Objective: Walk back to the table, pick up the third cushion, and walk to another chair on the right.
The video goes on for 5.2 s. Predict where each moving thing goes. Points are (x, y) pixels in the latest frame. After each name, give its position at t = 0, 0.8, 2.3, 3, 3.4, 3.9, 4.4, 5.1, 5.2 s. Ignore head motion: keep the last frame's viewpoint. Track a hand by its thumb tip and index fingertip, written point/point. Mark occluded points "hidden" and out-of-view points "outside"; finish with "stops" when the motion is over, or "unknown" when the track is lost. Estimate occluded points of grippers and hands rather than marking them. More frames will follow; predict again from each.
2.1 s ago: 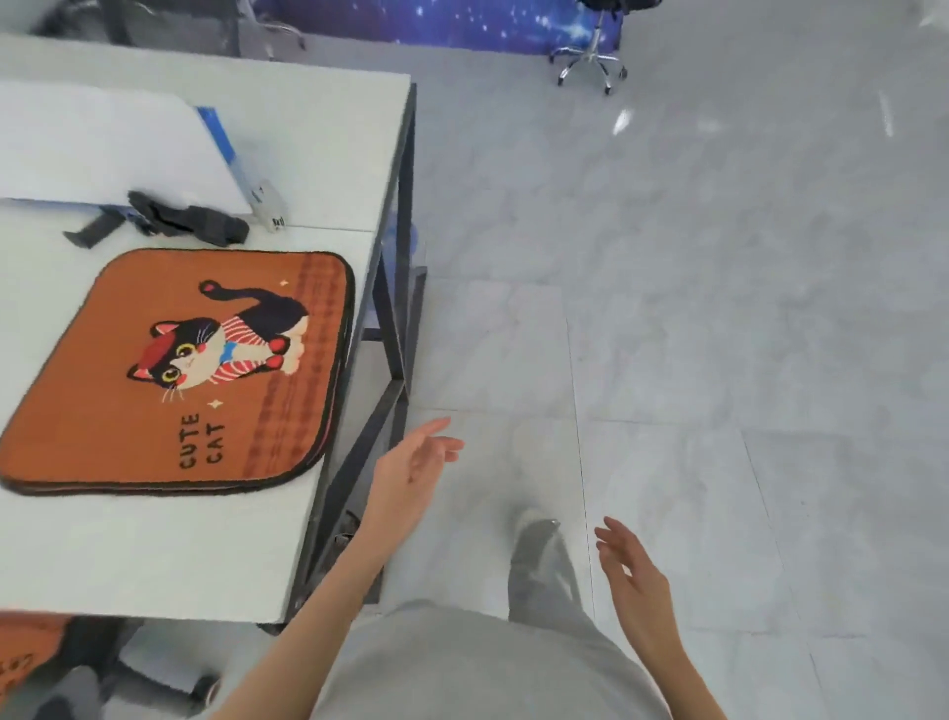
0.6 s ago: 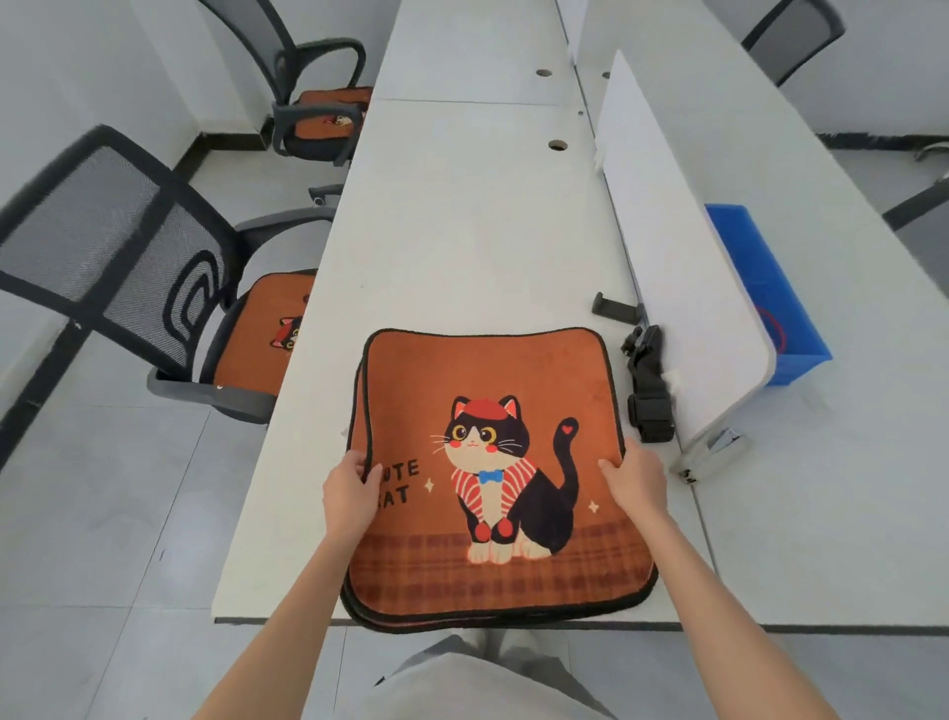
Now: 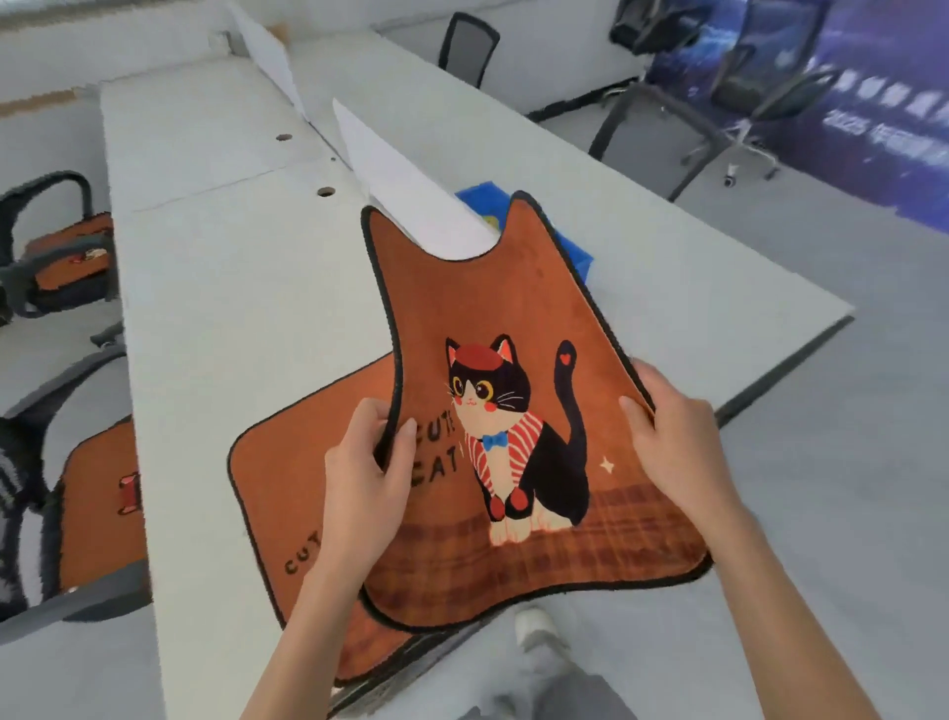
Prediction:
orange cat-print cushion: (516, 438) outside (844, 168) (807, 192) (702, 257) (662, 307) (671, 305) (663, 299) (663, 299)
left hand: (421, 414)/(415, 422) outside (842, 150)/(833, 158) (854, 155)/(851, 157) (796, 254)/(793, 261) (765, 325)/(762, 338) (747, 296)/(742, 312) (720, 135)/(696, 133) (722, 137)/(699, 133)
right hand: (619, 391)/(616, 350) outside (861, 120)/(838, 115) (798, 124)/(778, 130) (682, 185)/(661, 192) (642, 228)/(632, 235) (639, 190)/(624, 195) (681, 112)/(686, 108) (682, 117)/(685, 111)

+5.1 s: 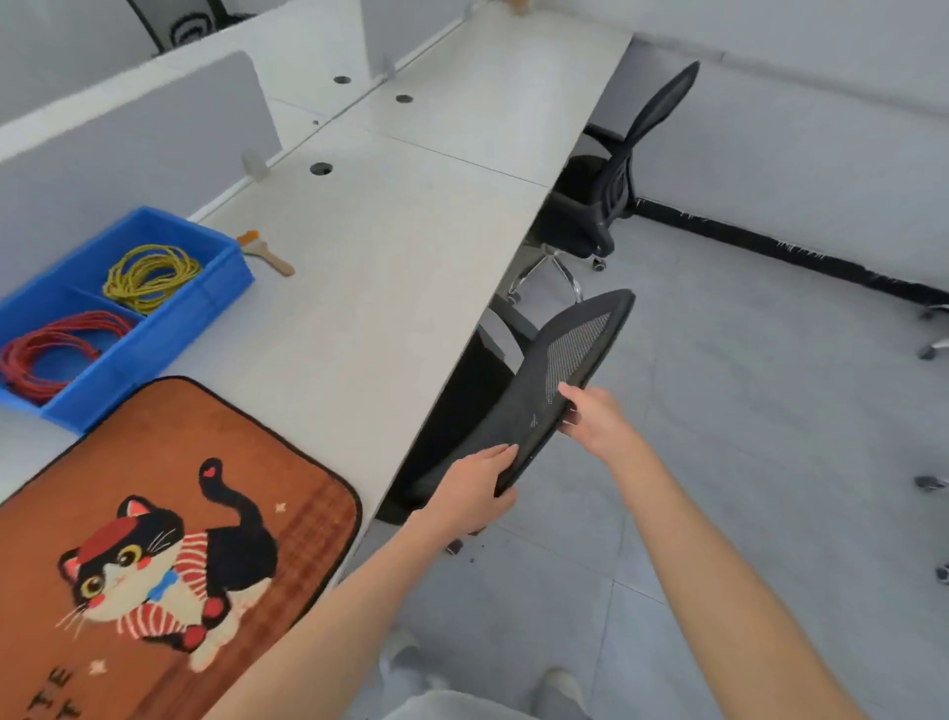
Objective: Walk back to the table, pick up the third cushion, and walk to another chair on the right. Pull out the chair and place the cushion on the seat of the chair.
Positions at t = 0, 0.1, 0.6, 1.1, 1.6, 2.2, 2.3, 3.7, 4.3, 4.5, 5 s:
orange cat-print cushion: (156, 572) (156, 572) (156, 572) (156, 572) (156, 572) (156, 572) (156, 572) (437, 475) (549, 450) (567, 434) (558, 461)
black mesh office chair: (504, 408) (514, 407) (572, 452) (656, 503) (675, 516) (675, 508) stops
left hand: (518, 484)/(518, 441) (527, 491)/(530, 447) (674, 544)/(661, 494) (837, 633)/(807, 570) (928, 671)/(879, 596) (431, 626)/(425, 596) (319, 661)/(311, 629) (333, 433)/(341, 428) (560, 373)/(564, 371) (581, 361)/(586, 359) (506, 438)/(499, 428)
right hand: (558, 391)/(556, 393) (565, 400)/(564, 396) (679, 430)/(684, 429) (818, 493)/(824, 495) (891, 518)/(875, 518) (612, 490)/(599, 456) (510, 502)/(494, 469) (530, 484)/(528, 469) (592, 485)/(588, 483) (587, 488)/(585, 484) (608, 501)/(618, 497)

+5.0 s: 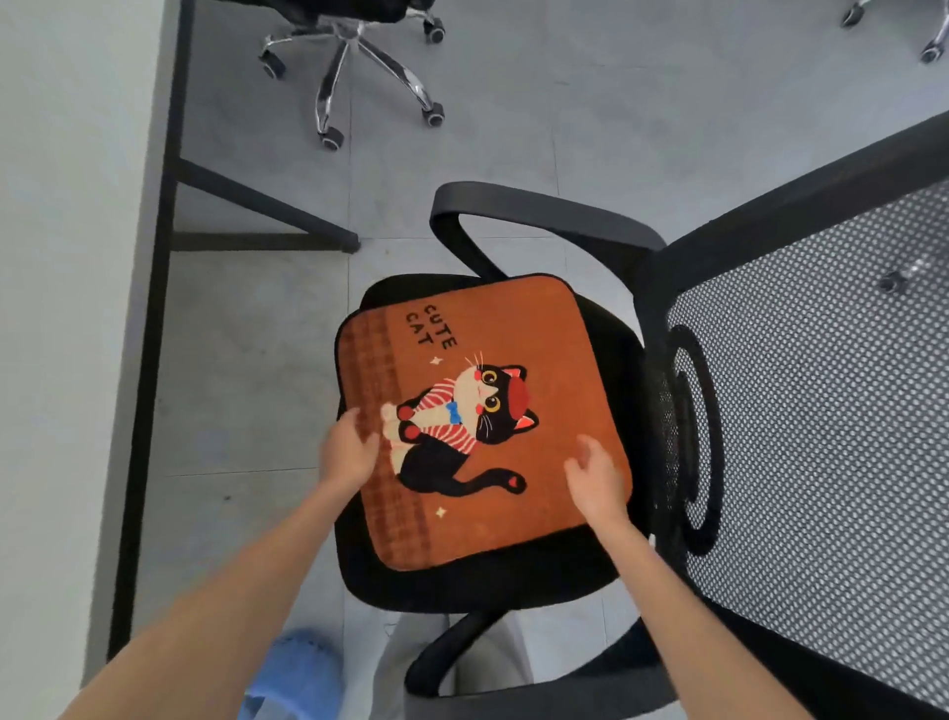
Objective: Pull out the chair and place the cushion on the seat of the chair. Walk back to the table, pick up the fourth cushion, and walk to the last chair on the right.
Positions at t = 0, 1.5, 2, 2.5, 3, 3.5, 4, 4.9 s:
orange cat-print cushion: (474, 419) (485, 480) stops
left hand: (378, 429)/(365, 410) (390, 571)/(404, 523) outside unknown
right hand: (569, 459)/(579, 436) (568, 548)/(578, 483) outside outside unknown

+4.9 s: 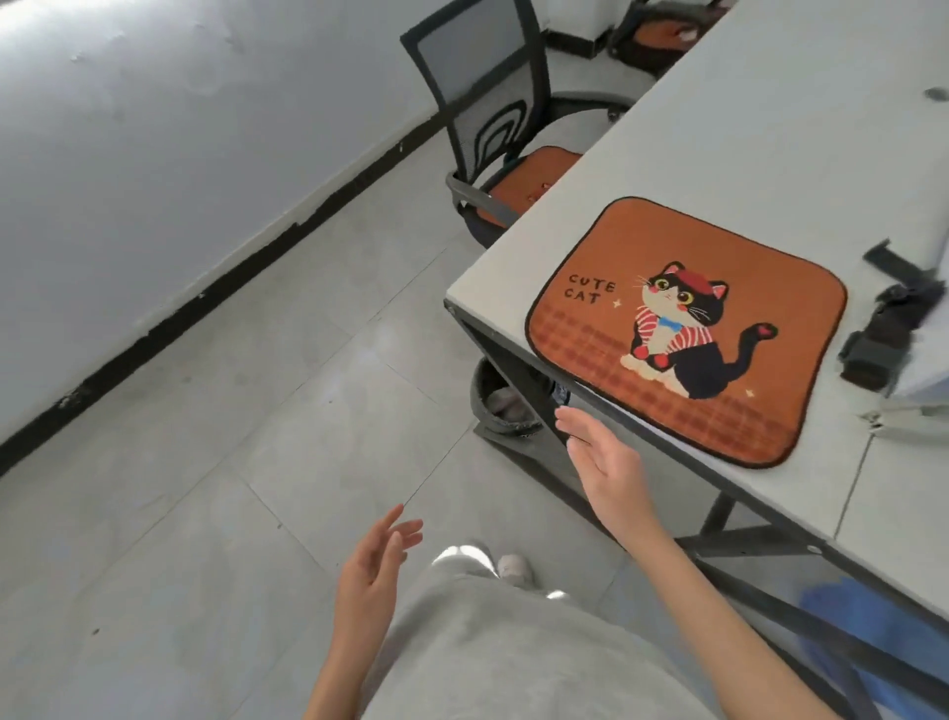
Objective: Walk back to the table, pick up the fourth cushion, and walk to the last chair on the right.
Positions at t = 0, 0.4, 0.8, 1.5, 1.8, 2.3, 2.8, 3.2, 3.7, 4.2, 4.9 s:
orange cat-print cushion: (685, 327) (685, 327) (667, 324) (671, 315) (689, 365) outside outside outside hidden hidden outside
left hand: (395, 532)/(410, 504) (484, 314)/(500, 302) (565, 259)/(561, 248) (639, 209)/(643, 214) (709, 254)/(716, 254) outside outside unknown
right hand: (571, 442)/(556, 412) (607, 376)/(609, 352) (748, 372)/(782, 364) (776, 342)/(795, 342) (795, 414)/(835, 393) outside unknown

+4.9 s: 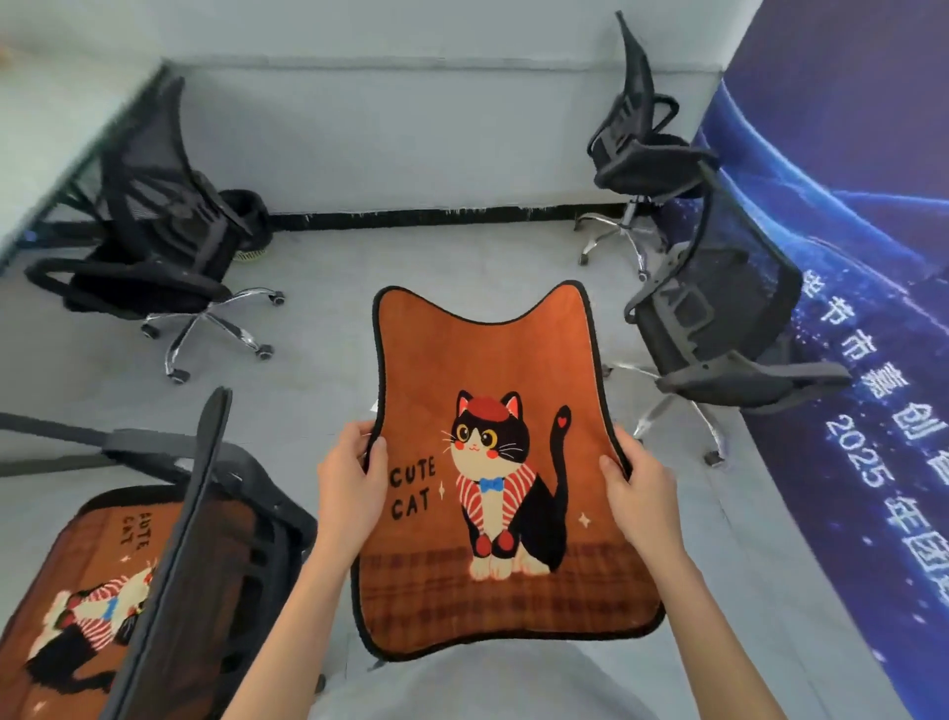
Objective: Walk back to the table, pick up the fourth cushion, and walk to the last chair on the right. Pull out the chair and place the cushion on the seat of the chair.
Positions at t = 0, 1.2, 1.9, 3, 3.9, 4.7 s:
orange cat-print cushion: (497, 478) (111, 217) outside outside stops
black mesh office chair: (156, 245) (156, 245) (156, 245) (156, 245) (165, 191) (251, 193)
left hand: (381, 433)/(384, 421) (5, 197)/outside outside outside (172, 137)/(169, 128) (272, 130)/(267, 122)
right hand: (604, 456)/(601, 420) (106, 143)/(82, 136) outside (22, 81)/(24, 82) (178, 112)/(172, 106) (273, 107)/(267, 101)

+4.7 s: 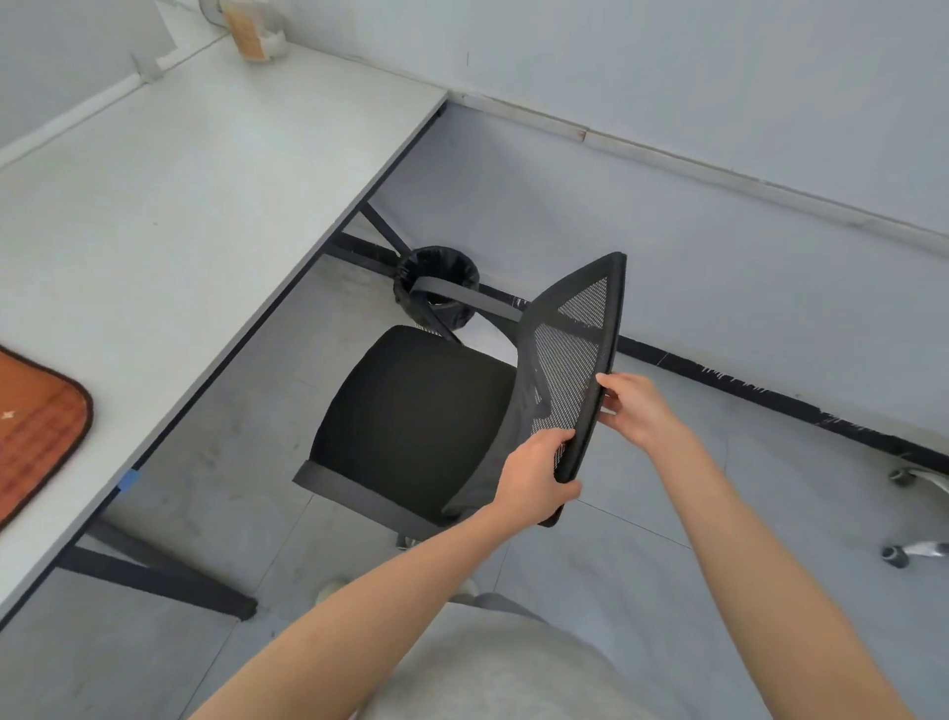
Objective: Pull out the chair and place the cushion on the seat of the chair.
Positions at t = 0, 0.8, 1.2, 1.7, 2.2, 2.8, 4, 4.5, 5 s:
orange cat-print cushion: (27, 430) (27, 430) outside outside (18, 345) (363, 327) (401, 397) (412, 375) (413, 395)
black mesh office chair: (474, 423) (498, 414) stops
left hand: (578, 478)/(571, 429) (178, 466)/(187, 445) outside outside outside (333, 318)/(335, 320) (338, 415)/(316, 407) (362, 342)/(363, 341) (350, 415)/(339, 409)
right hand: (593, 380)/(591, 381) (332, 345)/(329, 328) (2, 395)/(16, 382) outside/(22, 352) (251, 339)/(264, 318) (451, 372)/(464, 356) (445, 381)/(464, 354) (499, 387)/(505, 383) (484, 436)/(507, 416)

